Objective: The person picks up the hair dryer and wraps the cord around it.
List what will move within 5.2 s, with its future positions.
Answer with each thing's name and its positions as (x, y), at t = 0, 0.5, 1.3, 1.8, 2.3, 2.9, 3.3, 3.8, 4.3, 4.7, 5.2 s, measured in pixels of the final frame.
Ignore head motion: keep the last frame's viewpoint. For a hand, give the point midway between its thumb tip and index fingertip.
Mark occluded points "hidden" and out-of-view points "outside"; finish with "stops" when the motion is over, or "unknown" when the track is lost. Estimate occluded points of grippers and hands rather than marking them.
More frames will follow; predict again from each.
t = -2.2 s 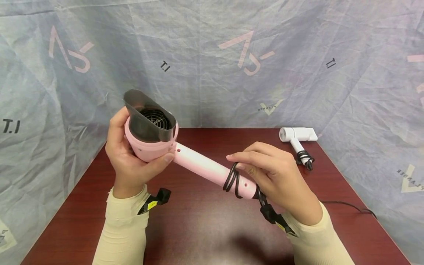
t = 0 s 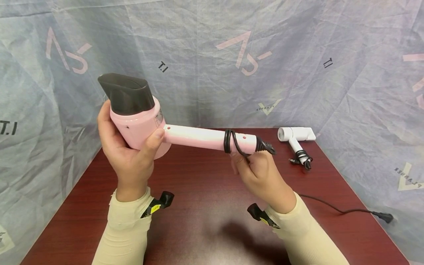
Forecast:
pink hair dryer with black nozzle and cord: (148, 124) (147, 124) (145, 122) (146, 119) (145, 119) (151, 119) (157, 121) (165, 126) (167, 132) (169, 137) (167, 144)
left hand: (140, 110) (137, 111) (137, 110) (136, 108) (135, 108) (144, 108) (150, 110) (156, 113) (160, 118) (162, 123) (160, 126)
right hand: (233, 157) (224, 155) (218, 159) (221, 167) (222, 169) (226, 167) (229, 162) (235, 156) (243, 151) stops

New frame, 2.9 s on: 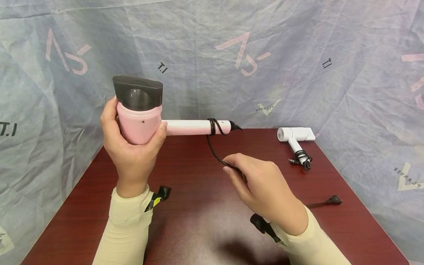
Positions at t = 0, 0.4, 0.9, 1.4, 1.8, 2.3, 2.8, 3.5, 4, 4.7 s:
pink hair dryer with black nozzle and cord: (151, 119) (156, 122) (164, 126) (167, 133) (169, 137) (167, 144) (164, 147) (163, 142) (161, 136) (155, 127)
left hand: (144, 108) (150, 110) (156, 114) (160, 118) (162, 123) (159, 126) (157, 127) (155, 126) (152, 119) (147, 113)
right hand: (225, 168) (229, 162) (235, 156) (243, 151) (244, 150) (241, 152) (238, 155) (232, 153) (227, 155) (232, 166)

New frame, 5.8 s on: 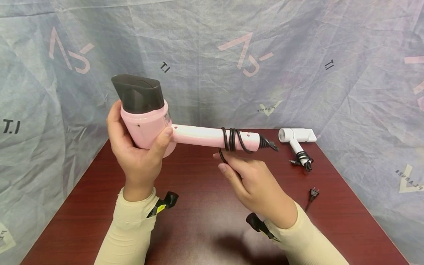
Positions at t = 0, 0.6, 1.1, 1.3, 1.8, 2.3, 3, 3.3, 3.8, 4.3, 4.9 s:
pink hair dryer with black nozzle and cord: (156, 124) (155, 123) (154, 122) (155, 120) (169, 124) (175, 129) (178, 137) (179, 140) (177, 143) (177, 145) (172, 146)
left hand: (148, 111) (146, 112) (145, 110) (148, 108) (161, 112) (169, 116) (173, 123) (174, 127) (172, 127) (171, 128) (164, 126)
right hand: (218, 162) (223, 166) (221, 171) (222, 169) (230, 164) (237, 157) stops

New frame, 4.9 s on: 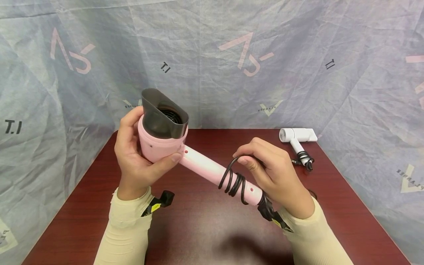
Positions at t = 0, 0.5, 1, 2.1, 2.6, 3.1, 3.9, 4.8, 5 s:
pink hair dryer with black nozzle and cord: (172, 146) (167, 146) (166, 144) (160, 132) (153, 128) (154, 126) (160, 126) (176, 133) (179, 138)
left hand: (164, 127) (160, 128) (158, 126) (149, 119) (142, 114) (144, 113) (151, 114) (169, 121) (173, 124)
right hand: (238, 160) (234, 158) (228, 157) (231, 167) (220, 163) (219, 167) (223, 168) (228, 166) (229, 166)

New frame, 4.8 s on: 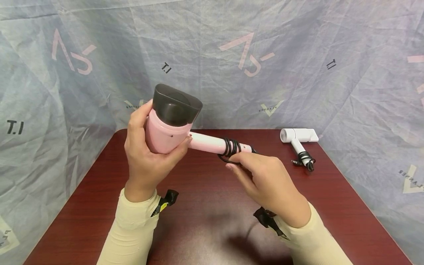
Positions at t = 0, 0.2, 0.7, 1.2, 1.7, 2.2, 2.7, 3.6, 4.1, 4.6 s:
pink hair dryer with black nozzle and cord: (178, 133) (180, 138) (182, 147) (177, 152) (175, 156) (173, 155) (171, 150) (171, 143) (168, 136) (165, 132)
left hand: (171, 121) (174, 124) (177, 131) (174, 133) (170, 136) (166, 135) (163, 131) (161, 126) (157, 123) (153, 118)
right hand: (229, 167) (230, 167) (234, 167) (231, 170) (233, 166) (233, 163) (232, 161) (229, 165) (231, 170) (220, 166)

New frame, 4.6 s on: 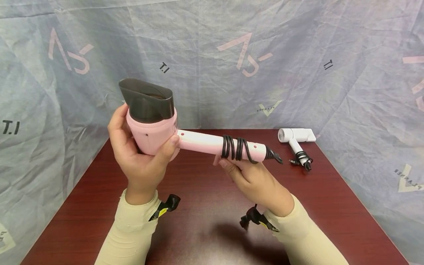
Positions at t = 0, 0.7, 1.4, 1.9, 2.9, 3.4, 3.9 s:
pink hair dryer with black nozzle and cord: (164, 132) (158, 128) (163, 131) (166, 131) (176, 139) (179, 144) (180, 148)
left hand: (152, 118) (148, 116) (152, 118) (156, 119) (168, 125) (171, 128) (177, 132)
right hand: (219, 165) (217, 170) (221, 174) (220, 172) (224, 166) stops

